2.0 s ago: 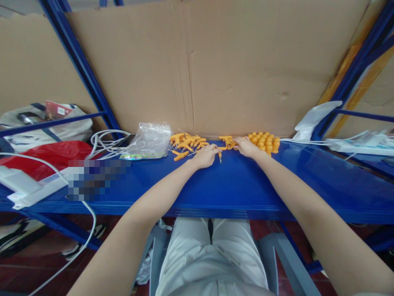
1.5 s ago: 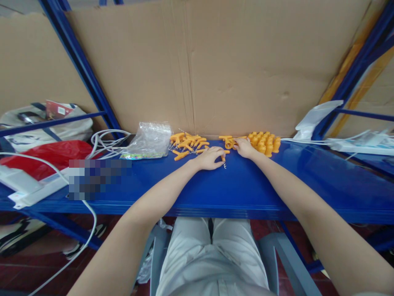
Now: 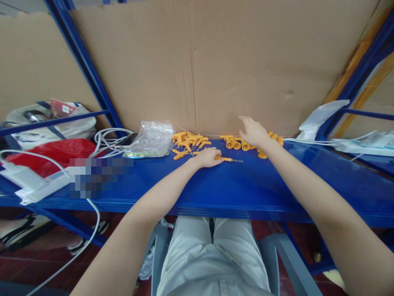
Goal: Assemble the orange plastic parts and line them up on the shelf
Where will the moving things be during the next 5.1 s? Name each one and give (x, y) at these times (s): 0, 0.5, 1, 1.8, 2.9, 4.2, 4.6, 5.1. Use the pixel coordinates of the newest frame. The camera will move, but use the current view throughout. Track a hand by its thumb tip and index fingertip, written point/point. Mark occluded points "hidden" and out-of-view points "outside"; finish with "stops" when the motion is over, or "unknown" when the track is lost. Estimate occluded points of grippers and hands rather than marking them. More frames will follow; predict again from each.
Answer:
orange T-handle corkscrew: (223, 159) (223, 158) (223, 158) (220, 152) (219, 148) (216, 148) stops
orange plastic sleeve: hidden (263, 151) (261, 153) (245, 147) (237, 148) (232, 146) stops
left hand: (223, 160)/(219, 158) (222, 159)/(218, 157) (221, 159)/(218, 158) (219, 153)/(216, 152) (218, 150)/(217, 146) (212, 151)/(213, 145) stops
right hand: (239, 130)/(236, 117) (264, 137)/(264, 135) (255, 149)/(257, 151) (242, 151)/(241, 146) (236, 150)/(228, 145) (232, 148)/(233, 145) (231, 145)/(233, 150) (231, 152)/(233, 145)

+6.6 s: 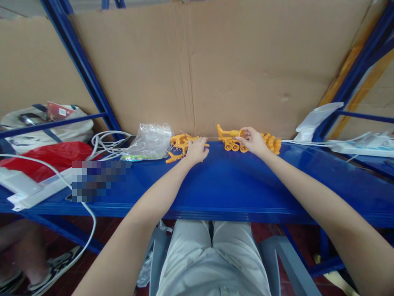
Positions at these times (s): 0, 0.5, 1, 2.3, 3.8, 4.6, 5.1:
orange T-handle corkscrew: (223, 132) (220, 138) (221, 137) (218, 139) stops
orange plastic sleeve: (236, 133) (227, 146) (222, 145) stops
orange T-handle corkscrew: (205, 146) (205, 146) (205, 146) (205, 145) (210, 148) (210, 148) (211, 157)
orange plastic sleeve: hidden hidden hidden (260, 150) (238, 152) (231, 152) (234, 153)
left hand: (206, 148)/(208, 141) (203, 150)/(208, 147) (204, 151)/(209, 148) (199, 154)/(204, 150) (209, 152)/(213, 146) (207, 143)/(211, 142) (206, 158)/(208, 158)
right hand: (233, 137)/(236, 131) (225, 140)/(223, 139) (221, 146)/(219, 138) (243, 141)/(243, 137) (236, 156)/(229, 145) (232, 156)/(226, 150) (237, 155)/(228, 150)

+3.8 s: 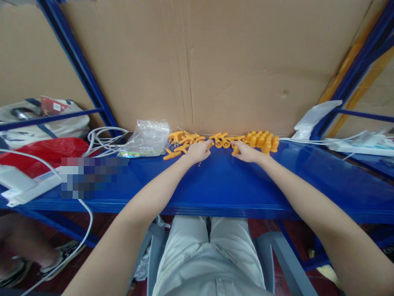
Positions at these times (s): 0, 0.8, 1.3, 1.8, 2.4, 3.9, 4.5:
orange T-handle corkscrew: (208, 146) (208, 145) (209, 154) (209, 151) (209, 150) stops
orange plastic sleeve: (236, 150) (229, 150) (232, 151) (231, 150) (232, 148) (225, 148) (224, 147)
left hand: (207, 150)/(211, 143) (204, 140)/(209, 139) (204, 155)/(206, 155) (206, 154)/(207, 155) (204, 154)/(207, 150) (208, 151)/(209, 148) (208, 151)/(207, 147)

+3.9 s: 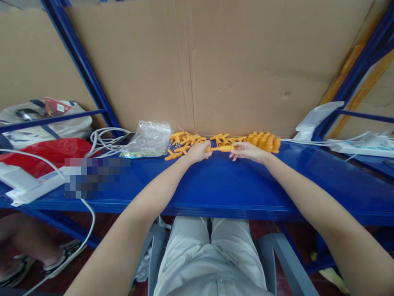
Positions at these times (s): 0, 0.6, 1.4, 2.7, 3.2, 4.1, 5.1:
orange T-handle corkscrew: (212, 150) (211, 149) (211, 149) (219, 134) (212, 131) (212, 136) (213, 136)
orange plastic sleeve: (226, 149) (226, 147) (226, 148) (233, 135) (218, 141) (214, 144) (213, 145)
left hand: (209, 152)/(210, 148) (209, 152)/(209, 148) (209, 152)/(209, 148) (204, 144)/(202, 138) (200, 149)/(198, 148) (196, 149)/(199, 150) (205, 146)/(201, 132)
right hand: (228, 151)/(227, 149) (229, 151)/(226, 143) (229, 149)/(227, 147) (234, 140)/(234, 132) (217, 136)/(212, 132) (217, 144)/(209, 141) (217, 145)/(210, 141)

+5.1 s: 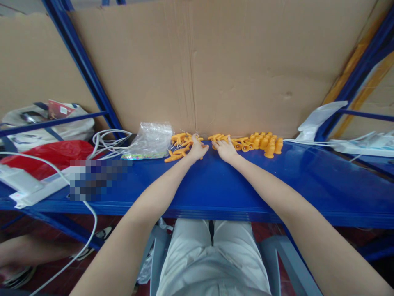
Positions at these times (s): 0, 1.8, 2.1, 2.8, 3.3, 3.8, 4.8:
orange T-handle corkscrew: (204, 147) (206, 149) (206, 149) (209, 151) (210, 155) (211, 155) (213, 152)
orange plastic sleeve: (270, 150) (270, 150) (270, 150) (260, 152) (260, 153) (249, 150) (232, 151)
left hand: (206, 147)/(202, 133) (205, 151)/(205, 152) (205, 151)/(205, 153) (210, 152)/(210, 151) (213, 155)/(209, 149) (204, 158)/(207, 155) (210, 156)/(212, 151)

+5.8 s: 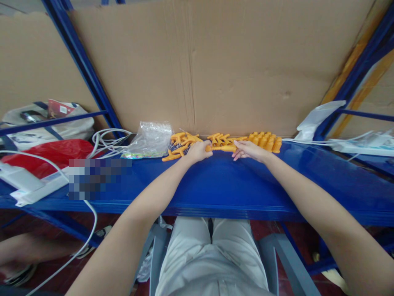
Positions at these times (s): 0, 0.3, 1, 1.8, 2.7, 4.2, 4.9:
right hand: (231, 142)/(232, 148) (229, 145)/(233, 151) (228, 146)/(229, 147) (228, 150)/(230, 150) (229, 139)/(233, 153) stops

